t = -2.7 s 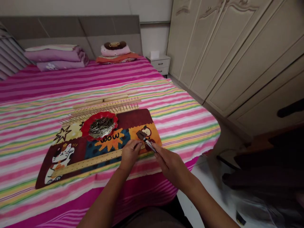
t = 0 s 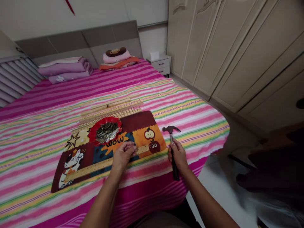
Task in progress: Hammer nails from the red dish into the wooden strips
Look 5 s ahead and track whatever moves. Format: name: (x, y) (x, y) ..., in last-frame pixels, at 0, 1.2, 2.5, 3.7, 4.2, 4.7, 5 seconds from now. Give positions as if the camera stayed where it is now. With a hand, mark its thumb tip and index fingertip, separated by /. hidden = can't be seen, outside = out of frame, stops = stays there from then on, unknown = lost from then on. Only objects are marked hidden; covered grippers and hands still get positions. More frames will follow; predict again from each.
claw hammer with black grip: (173, 148) (157, 152) (174, 143) (174, 142) (175, 142) (175, 143) (174, 145)
small metal nail: (134, 146) (143, 147) hidden hidden hidden hidden hidden
small metal nail: hidden hidden hidden (116, 148) (133, 147) (136, 147) (138, 149)
left hand: (138, 146)/(135, 144) (141, 147)/(142, 148) (111, 133)/(113, 132) (117, 149)/(118, 145) (134, 147)/(132, 145) (137, 147)/(136, 147) (137, 149)/(138, 149)
right hand: (171, 143)/(171, 139) (160, 159)/(154, 147) (171, 137)/(172, 134) (172, 138)/(172, 134) (173, 138)/(173, 134) (173, 138)/(173, 135) (172, 141)/(170, 136)

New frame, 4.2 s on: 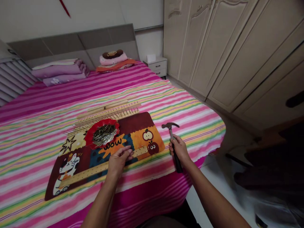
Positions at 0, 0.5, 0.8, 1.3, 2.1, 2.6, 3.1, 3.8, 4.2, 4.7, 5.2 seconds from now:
claw hammer with black grip: (173, 143) (173, 144) (172, 145) (145, 154) (172, 142) stops
small metal nail: hidden hidden hidden hidden hidden hidden (101, 135) (98, 137) (106, 142) (127, 150) (130, 151)
left hand: (132, 149)/(130, 147) (136, 149)/(135, 149) (136, 151)/(136, 151) (135, 151)/(136, 152) (118, 146)/(120, 144) (108, 138)/(110, 140) (103, 134)/(101, 136) (101, 138)/(97, 136) (107, 142)/(105, 139) (130, 149)/(127, 148) (132, 151)/(131, 150)
right hand: (171, 139)/(171, 135) (171, 139)/(171, 136) (171, 141)/(169, 137) (149, 161)/(140, 147) (169, 136)/(168, 133) stops

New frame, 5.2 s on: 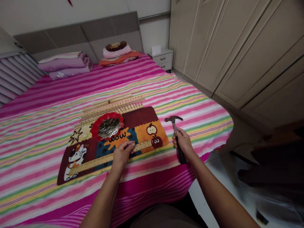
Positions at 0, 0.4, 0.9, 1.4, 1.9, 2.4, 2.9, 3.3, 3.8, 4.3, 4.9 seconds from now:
claw hammer with black grip: (176, 136) (176, 136) (168, 145) (146, 151) (172, 134) (176, 136) (176, 136) (177, 136) (177, 136) (176, 136) (142, 152)
small metal nail: hidden hidden hidden hidden hidden hidden (108, 129) (125, 146) (130, 146) (132, 146) (132, 148)
left hand: (136, 143)/(135, 143) (136, 143)/(136, 143) (136, 145)/(138, 146) (136, 146)/(137, 149) (136, 146)/(138, 146) (110, 130)/(110, 132) (109, 128)/(108, 130) (126, 144)/(124, 145) (132, 145)/(130, 146) (132, 147)/(132, 148) (132, 148)/(132, 151)
right hand: (175, 132)/(174, 128) (175, 131)/(174, 128) (167, 145)/(163, 136) (149, 155)/(139, 144) (169, 131)/(168, 127) (174, 131)/(174, 128) (174, 131)/(174, 128) (175, 131)/(174, 128) (175, 131)/(174, 128) (175, 131)/(174, 128) (146, 156)/(137, 146)

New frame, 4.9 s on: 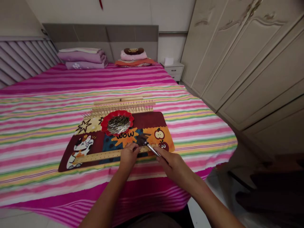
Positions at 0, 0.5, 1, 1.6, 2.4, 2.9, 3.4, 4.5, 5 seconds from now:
claw hammer with black grip: (155, 153) (157, 148) (178, 138) (177, 138) (177, 138) (176, 138) (177, 138) (180, 142) (147, 158)
small metal nail: hidden hidden hidden hidden hidden (115, 123) (130, 143) (136, 147) (136, 149)
left hand: (139, 147)/(139, 150) (139, 148)/(140, 149) (133, 145)/(135, 145) (119, 131)/(120, 132) (116, 128)/(116, 130) (116, 122)/(114, 122) (133, 142)/(129, 142) (136, 148)/(135, 148) (135, 148)/(135, 151)
right hand: (159, 157)/(150, 146) (160, 150)/(154, 140) (178, 141)/(177, 134) (178, 141)/(176, 134) (177, 141)/(176, 134) (177, 141)/(176, 134) (177, 141)/(176, 134) (179, 142)/(177, 135) (150, 163)/(144, 150)

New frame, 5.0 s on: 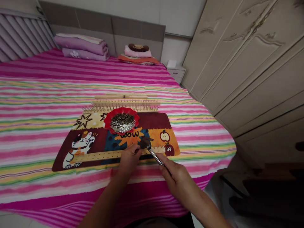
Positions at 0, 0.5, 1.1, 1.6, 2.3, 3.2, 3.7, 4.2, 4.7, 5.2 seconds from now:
claw hammer with black grip: (159, 161) (165, 162) (179, 166) (178, 168) (173, 171) (172, 171) (170, 172) (170, 172) (154, 163) (154, 161)
small metal nail: hidden hidden hidden (125, 126) (129, 146) (131, 147) (135, 148) (137, 148) stops
left hand: (141, 149)/(141, 153) (140, 150)/(142, 150) (124, 128)/(124, 129) (127, 126)/(124, 127) (129, 149)/(128, 146) (131, 147)/(129, 145) (138, 147)/(135, 146) (138, 148)/(138, 147) (138, 149)/(138, 152) (138, 150)/(139, 151)
right hand: (162, 167)/(155, 152) (168, 169)/(162, 152) (181, 176)/(178, 159) (180, 177)/(177, 161) (175, 180)/(171, 164) (174, 179)/(169, 165) (173, 179)/(167, 165) (172, 180)/(167, 165) (157, 169)/(151, 154) (157, 166)/(151, 151)

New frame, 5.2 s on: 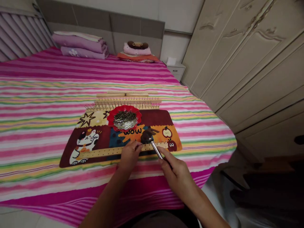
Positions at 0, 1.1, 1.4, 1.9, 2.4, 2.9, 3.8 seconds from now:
claw hammer with black grip: (159, 155) (176, 161) (174, 164) (173, 164) (172, 165) (165, 161) (163, 158)
small metal nail: hidden (127, 120) (126, 123) (132, 144) (137, 143) stops
left hand: (141, 146)/(143, 147) (126, 122)/(127, 122) (128, 126)/(127, 123) (135, 144)/(131, 143) (137, 143)/(136, 144) (136, 145)/(137, 146) (134, 145)/(136, 143)
right hand: (162, 160)/(156, 146) (179, 168)/(174, 155) (178, 170)/(172, 156) (176, 173)/(171, 159) (175, 172)/(169, 159) (169, 168)/(162, 155) (167, 165)/(161, 151)

